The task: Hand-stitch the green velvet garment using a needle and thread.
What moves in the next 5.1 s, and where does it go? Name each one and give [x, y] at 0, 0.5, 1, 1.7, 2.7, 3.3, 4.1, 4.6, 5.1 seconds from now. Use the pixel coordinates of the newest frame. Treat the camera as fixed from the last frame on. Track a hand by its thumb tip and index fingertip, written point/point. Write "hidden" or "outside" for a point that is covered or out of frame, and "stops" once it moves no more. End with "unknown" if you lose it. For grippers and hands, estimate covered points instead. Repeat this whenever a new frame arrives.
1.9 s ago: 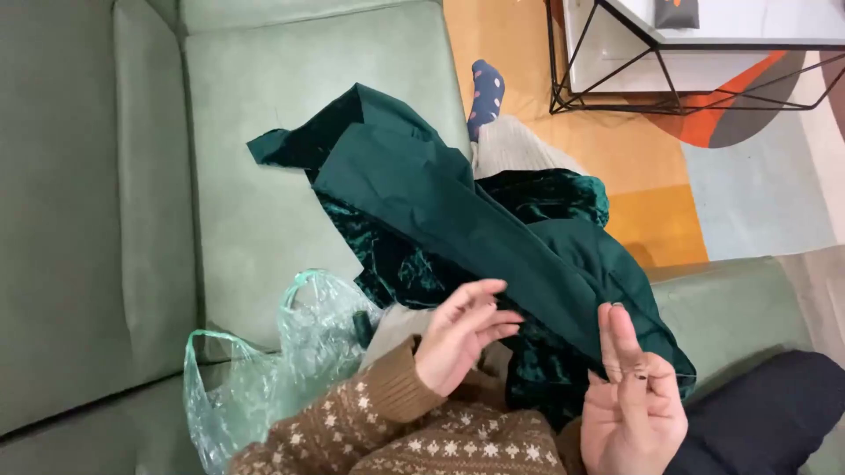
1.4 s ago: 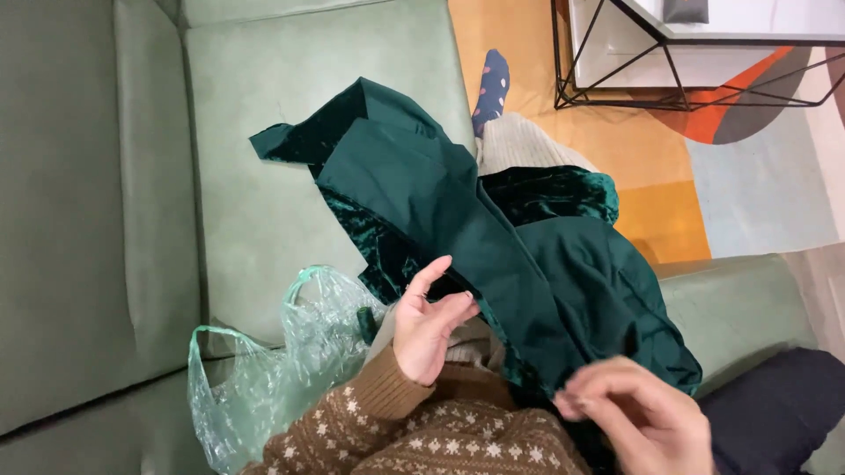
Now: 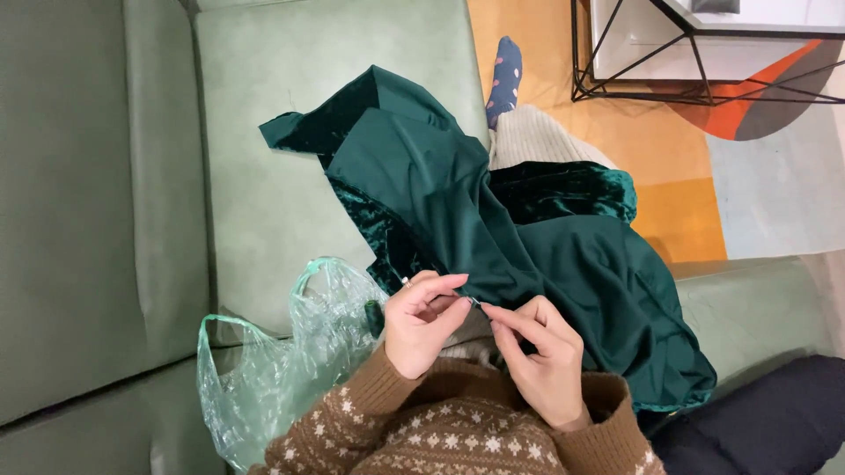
sewing needle with thread: [478, 305] [479, 316] [480, 321] [481, 328] [482, 322] [477, 325] [482, 326] [474, 317] [471, 317]
left hand: [467, 300]/[466, 279] [470, 310]/[464, 287] [471, 314]/[463, 285] [474, 321]/[466, 284] [460, 303]/[459, 281] [463, 311]/[459, 276] [470, 320]/[453, 272] [455, 304]/[452, 279] [460, 308]/[455, 281]
right hand: [495, 319]/[485, 305] [489, 330]/[486, 314] [490, 331]/[485, 316] [486, 336]/[488, 324] [493, 326]/[486, 314] [498, 330]/[481, 321] [487, 330]/[490, 324] [496, 330]/[479, 314] [493, 334]/[477, 316]

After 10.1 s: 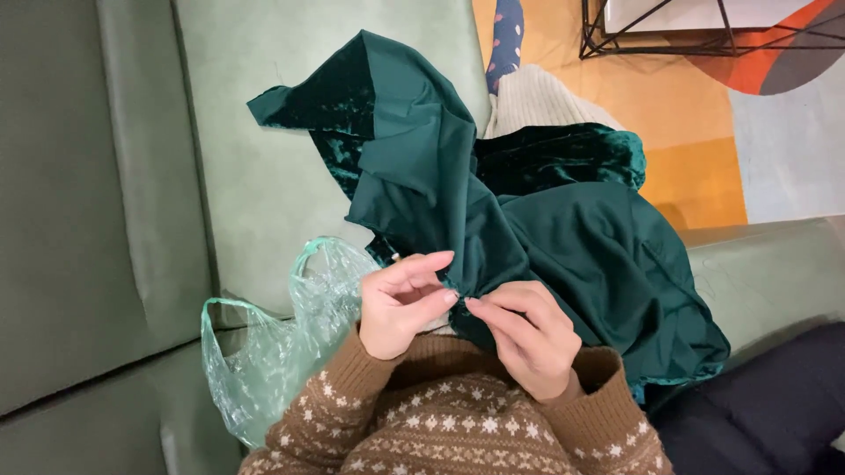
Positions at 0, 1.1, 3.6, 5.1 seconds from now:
green velvet garment: [498, 216] [493, 220] [501, 232] [551, 250]
sewing needle with thread: [462, 300] [551, 266] hidden hidden
left hand: [454, 295]/[449, 257] [482, 318]/[491, 301] [501, 336]/[499, 328] [577, 272]/[586, 269]
right hand: [488, 305]/[471, 301] [611, 258]/[604, 272] [775, 344]/[804, 355] outside

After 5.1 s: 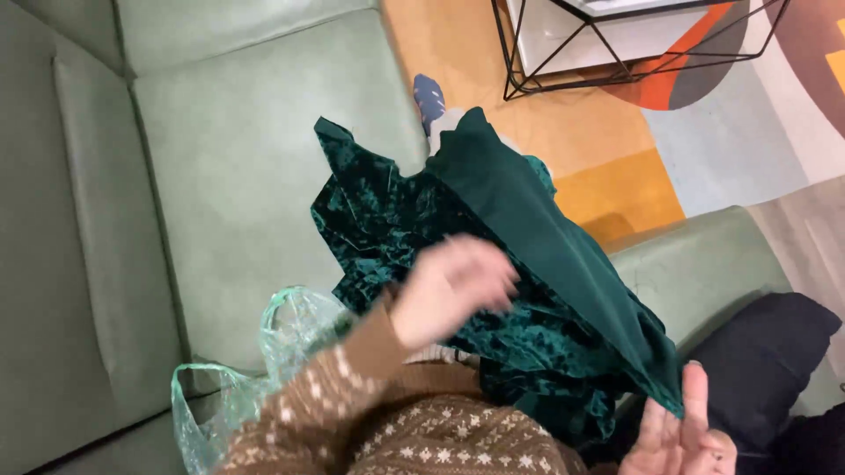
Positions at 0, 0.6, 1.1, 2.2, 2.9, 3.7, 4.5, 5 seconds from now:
green velvet garment: [488, 264] [493, 261] [488, 252] stops
sewing needle with thread: hidden [548, 345] [523, 331] [516, 337] [512, 338] [506, 331] [503, 330] [504, 321]
left hand: [503, 277]/[512, 273] [516, 323]/[523, 299] [508, 323]/[510, 299] [507, 331]/[509, 300] [507, 331]/[500, 287] [490, 315]/[491, 291] [495, 323]/[492, 286] [482, 307]/[485, 282]
right hand: [715, 455]/[700, 448] [560, 352]/[548, 338] [532, 344]/[531, 324] [524, 346]/[525, 332] [510, 340]/[522, 335] [519, 341]/[508, 326] [521, 332]/[510, 332] [519, 330]/[509, 317]

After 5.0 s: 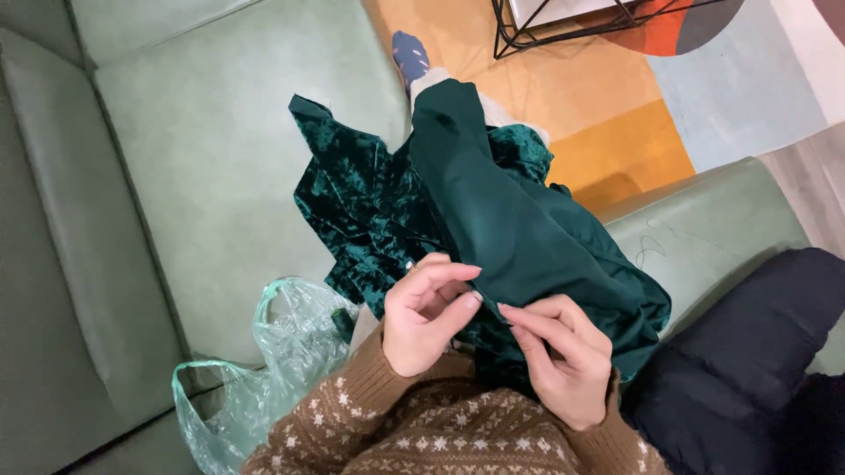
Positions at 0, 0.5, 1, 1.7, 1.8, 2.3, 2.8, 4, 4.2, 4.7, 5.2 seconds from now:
sewing needle with thread: [499, 311] [492, 315] [491, 316] [488, 316] [489, 316] [494, 310] [486, 303] [485, 308] [483, 307] [496, 285] [502, 275]
left hand: [475, 297]/[477, 270] [476, 302]/[472, 277] [477, 304]/[471, 273] [476, 306]/[470, 275] [478, 306]/[472, 278] [482, 307]/[467, 262] [465, 293]/[464, 267] [472, 299]/[465, 273] [474, 302]/[467, 265] [493, 295]/[494, 259] [497, 281]/[517, 261]
right hand: [515, 320]/[504, 307] [508, 325]/[498, 313] [504, 323]/[499, 313] [502, 325]/[496, 314] [500, 326]/[496, 315] [506, 315]/[502, 308] [511, 312]/[495, 301] [501, 311]/[493, 308] [502, 314]/[493, 309] [504, 288]/[503, 283] [507, 275]/[511, 276]

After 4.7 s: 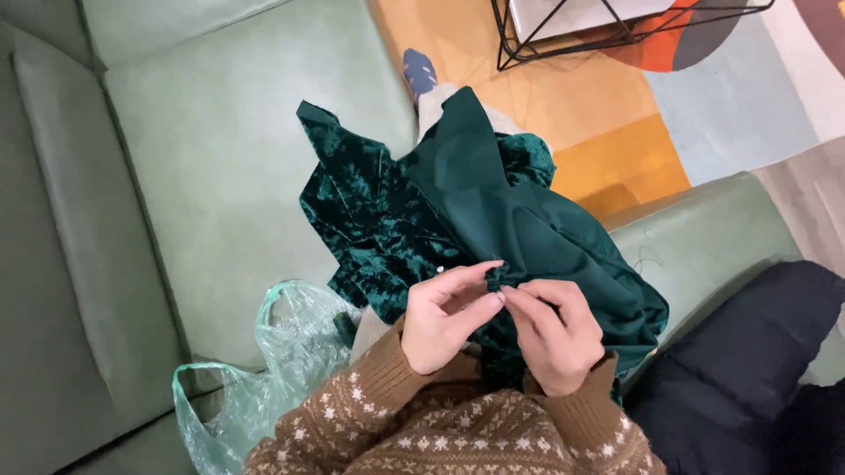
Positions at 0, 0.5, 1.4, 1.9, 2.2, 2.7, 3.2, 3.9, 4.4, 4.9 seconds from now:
green velvet garment: [475, 241] [471, 247] [473, 258] [474, 264] [472, 264] [470, 259] [465, 247] [493, 237] [487, 243] [486, 232]
sewing needle with thread: [500, 290] [506, 280] [686, 198] [707, 186] [833, 99] outside [814, 193] [689, 361] [714, 376] [550, 304]
left hand: [497, 300]/[498, 265] [501, 286]/[520, 267] [527, 317]/[526, 325] [473, 273]/[509, 322] [469, 268]/[506, 320] [505, 310]/[505, 319] [505, 285]/[536, 267] [465, 81]/[450, 101] [537, 270]/[552, 241] [515, 282]/[503, 232]
right hand: [508, 293]/[507, 289] [511, 280]/[516, 282] [696, 190]/[694, 196] [763, 100]/[772, 108] outside outside [543, 382]/[535, 399] [685, 358]/[679, 358] [676, 376]/[670, 370] [556, 305]/[550, 296]

